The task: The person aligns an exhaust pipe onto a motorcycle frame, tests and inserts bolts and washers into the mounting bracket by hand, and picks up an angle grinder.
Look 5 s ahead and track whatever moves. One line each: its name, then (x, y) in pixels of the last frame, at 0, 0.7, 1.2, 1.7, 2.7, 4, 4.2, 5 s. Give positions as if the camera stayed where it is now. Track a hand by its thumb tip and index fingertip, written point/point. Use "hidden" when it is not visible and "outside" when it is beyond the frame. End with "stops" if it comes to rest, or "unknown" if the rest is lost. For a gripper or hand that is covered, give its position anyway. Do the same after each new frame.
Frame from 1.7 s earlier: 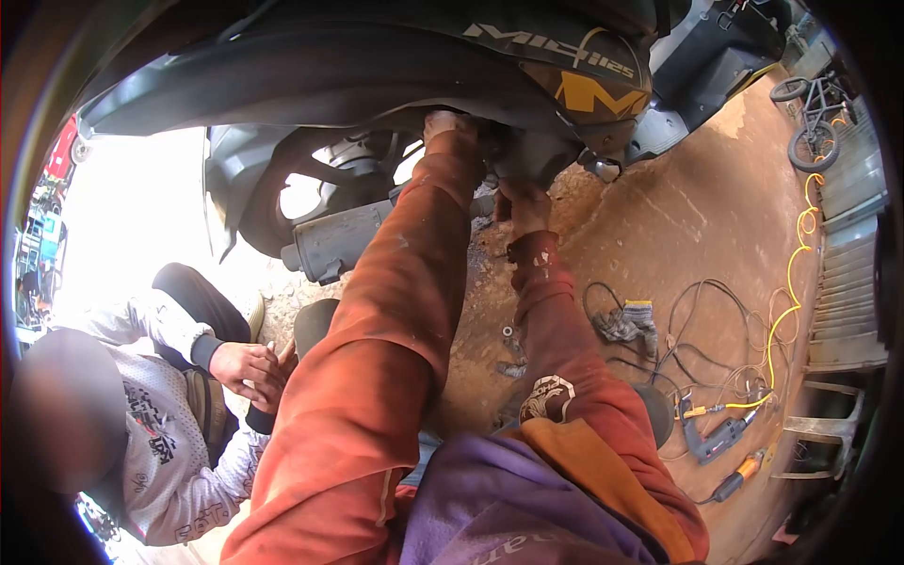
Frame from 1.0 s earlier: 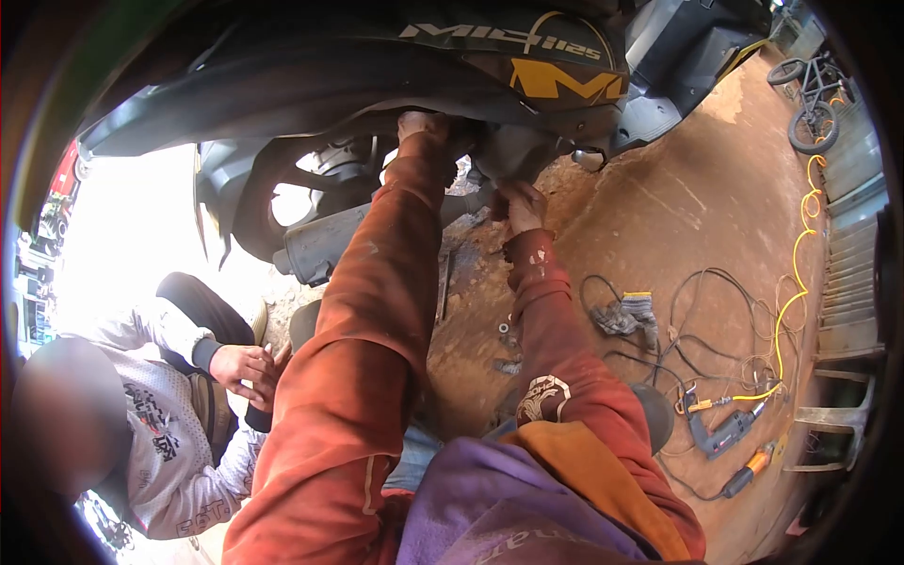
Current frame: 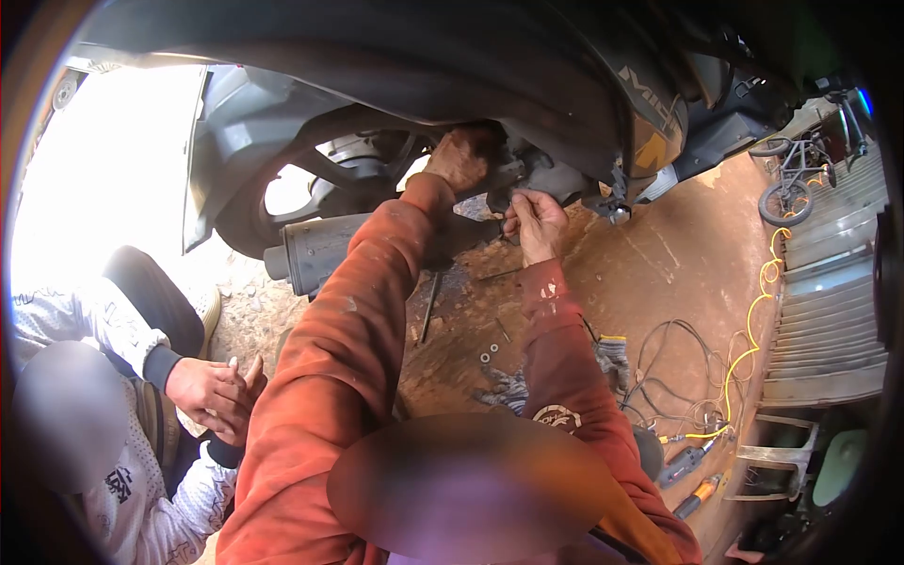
grey exhaust muffler with pipe and bracket: (339, 244) (360, 247) (359, 247) (336, 247) stops
long silver bolt: (514, 202) hidden hidden hidden hidden (522, 185) (522, 183) (522, 177)
left hand: (485, 154)/(494, 148) (492, 134)/(485, 135) (500, 136)/(482, 132) (490, 128)/(471, 118) (488, 125)/(475, 108) (506, 181)/(485, 148) (499, 193)/(493, 147) (499, 191)/(502, 148)
right hand: (516, 196)/(515, 193) (515, 200)/(513, 202) (518, 205)/(516, 209) (535, 218)/(530, 227) (517, 183)/(519, 184) (520, 178)/(530, 163) (519, 179)/(522, 168) (518, 180)/(522, 178)

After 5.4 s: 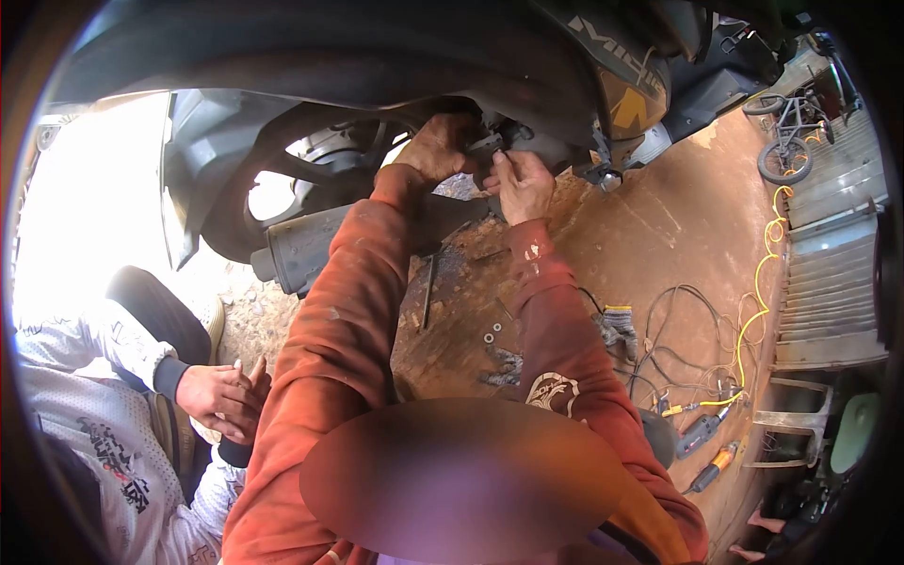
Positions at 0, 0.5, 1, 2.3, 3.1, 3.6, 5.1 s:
long silver bolt: (501, 155) (507, 165) (526, 186) (491, 182) (485, 194) (489, 189) hidden
left hand: (472, 162)/(472, 133) (480, 163)/(476, 135) (481, 162)/(476, 133) (454, 157)/(470, 159) (451, 162)/(457, 169) (460, 161)/(469, 164) (490, 223)/(480, 228)
right hand: (498, 155)/(498, 158) (502, 166)/(507, 171) (535, 208)/(530, 211) (504, 209)/(510, 210) (502, 216)/(512, 218) (501, 209)/(502, 214) (504, 201)/(497, 204)

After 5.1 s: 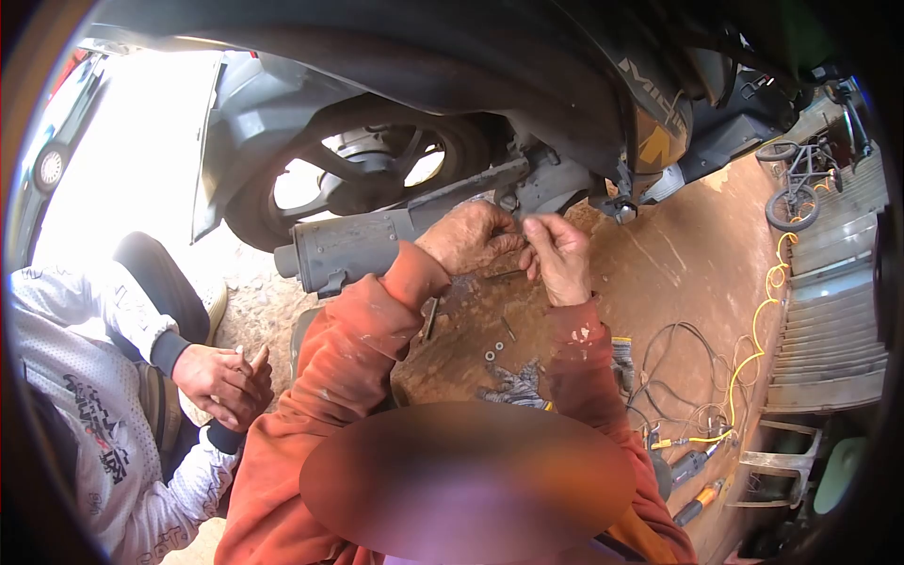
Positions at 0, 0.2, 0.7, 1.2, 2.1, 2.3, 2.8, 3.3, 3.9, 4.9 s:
long silver bolt: hidden (511, 220) (500, 186) (502, 196) (504, 242) (501, 243) (492, 239) (497, 243) hidden (538, 208)
left hand: (515, 240)/(504, 244) (508, 218)/(507, 224) (484, 167)/(487, 192) (488, 166)/(486, 181) (501, 133)/(491, 131) (502, 129)/(498, 133) (504, 146)/(503, 137) (483, 135)/(479, 124) (533, 202)/(534, 171) (432, 176)/(440, 163)
right hand: (530, 220)/(523, 223) (520, 226)/(513, 231) (513, 203)/(509, 200) (503, 200)/(518, 193) (510, 236)/(520, 236) (510, 238)/(521, 237) (495, 243)/(499, 228) (506, 242)/(506, 231) (541, 208)/(544, 208) (547, 220)/(554, 217)

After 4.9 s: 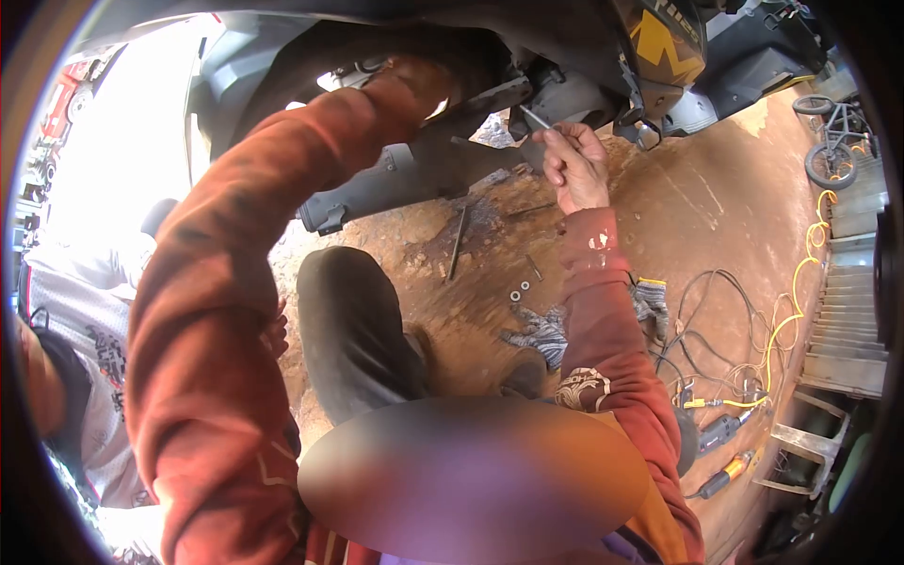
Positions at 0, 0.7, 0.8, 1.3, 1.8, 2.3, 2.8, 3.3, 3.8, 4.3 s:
grey exhaust muffler with pipe and bracket: (381, 178) (343, 178) (350, 179) (360, 174) (363, 170) (360, 164) (330, 174) (346, 170) (327, 167) (366, 177)
long silver bolt: (540, 121) (541, 112) (539, 108) (537, 109) (537, 105) (528, 93) hidden hidden hidden hidden
small metal washer: hidden hidden hidden hidden hidden hidden hidden (534, 119) (496, 109) hidden
left hand: (431, 104)/(441, 92) (502, 106)/(488, 89) (499, 101)/(489, 90) (505, 102)/(492, 96) (507, 104)/(495, 96) (506, 96)/(496, 90) (526, 114)/(530, 121) (496, 105)/(484, 82) (490, 92)/(494, 97) (503, 61)/(487, 63)
right hand: (550, 133)/(559, 131) (546, 128)/(557, 125) (546, 127)/(555, 124) (532, 119)/(543, 115) (534, 115)/(542, 108) (523, 94)/(530, 103) (532, 92)/(536, 101) (532, 122)/(535, 108) (511, 109)/(512, 97) (538, 91)/(538, 96)

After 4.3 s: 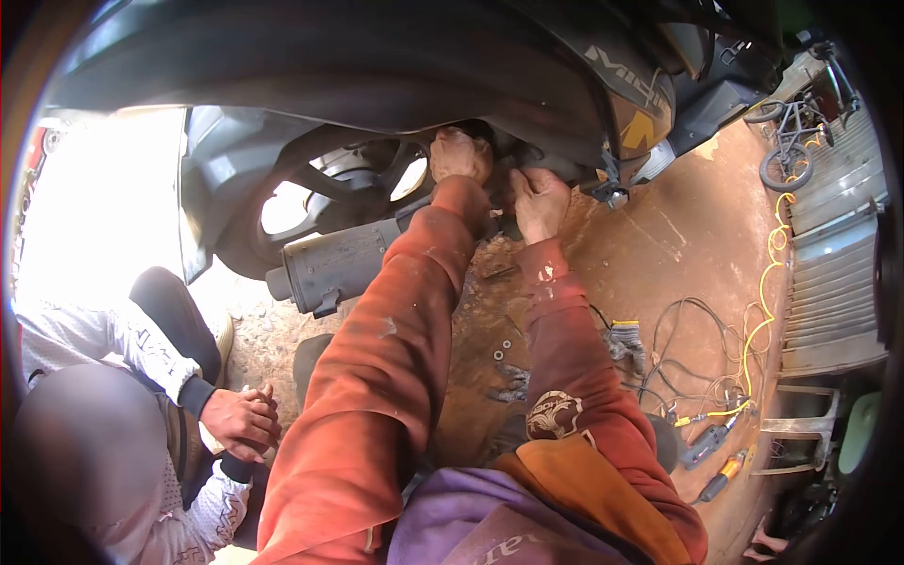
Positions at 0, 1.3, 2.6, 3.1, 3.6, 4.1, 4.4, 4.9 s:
grey exhaust muffler with pipe and bracket: (353, 260) (332, 262) (423, 241) (436, 245) (450, 244) (355, 255) (335, 259) (323, 261)
left hand: (480, 138)/(464, 139) (463, 134)/(458, 132) (472, 159)/(484, 153) (486, 176)/(488, 160) (507, 180)/(509, 170) (506, 176)/(469, 160) (486, 214)/(466, 152) (476, 205)/(468, 149)
right hand: (516, 169)/(514, 172) (518, 174)/(518, 167) (523, 261)/(522, 266) (544, 295)/(548, 286) (630, 368)/(634, 362) (552, 386)/(555, 375) (553, 378)/(557, 369) (528, 382)/(534, 374)

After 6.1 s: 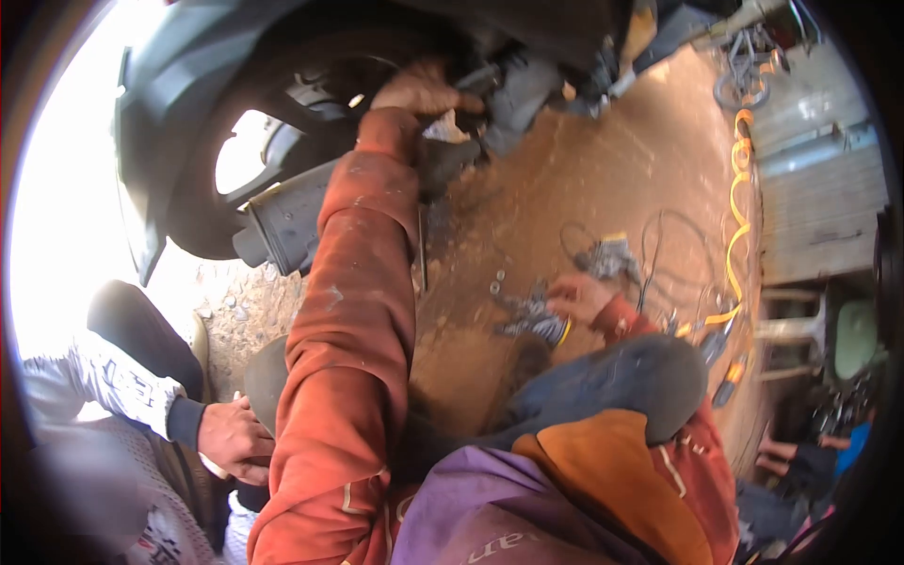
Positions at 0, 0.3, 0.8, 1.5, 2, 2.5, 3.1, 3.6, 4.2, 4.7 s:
grey exhaust muffler with pipe and bracket: (304, 212) (396, 180) (396, 180) (396, 180) (379, 171) (410, 169) (396, 176) (395, 174) (351, 172) (366, 172)
left hand: (474, 109)/(454, 73) (535, 146)/(524, 135) (480, 286)/(468, 284) (484, 260)/(475, 258) (438, 70)/(431, 49) (464, 76)/(449, 67) (474, 81)/(463, 70) (473, 67)/(449, 50) (425, 45)/(399, 47) (444, 53)/(417, 57)
right hand: (550, 306)/(549, 300) (582, 323)/(584, 314) (661, 307)/(671, 302) (658, 306)/(668, 300) (659, 305)/(668, 300) (659, 305)/(668, 301) (672, 307)/(680, 293) (672, 304)/(677, 290) (671, 302)/(678, 286) (669, 314)/(677, 300)

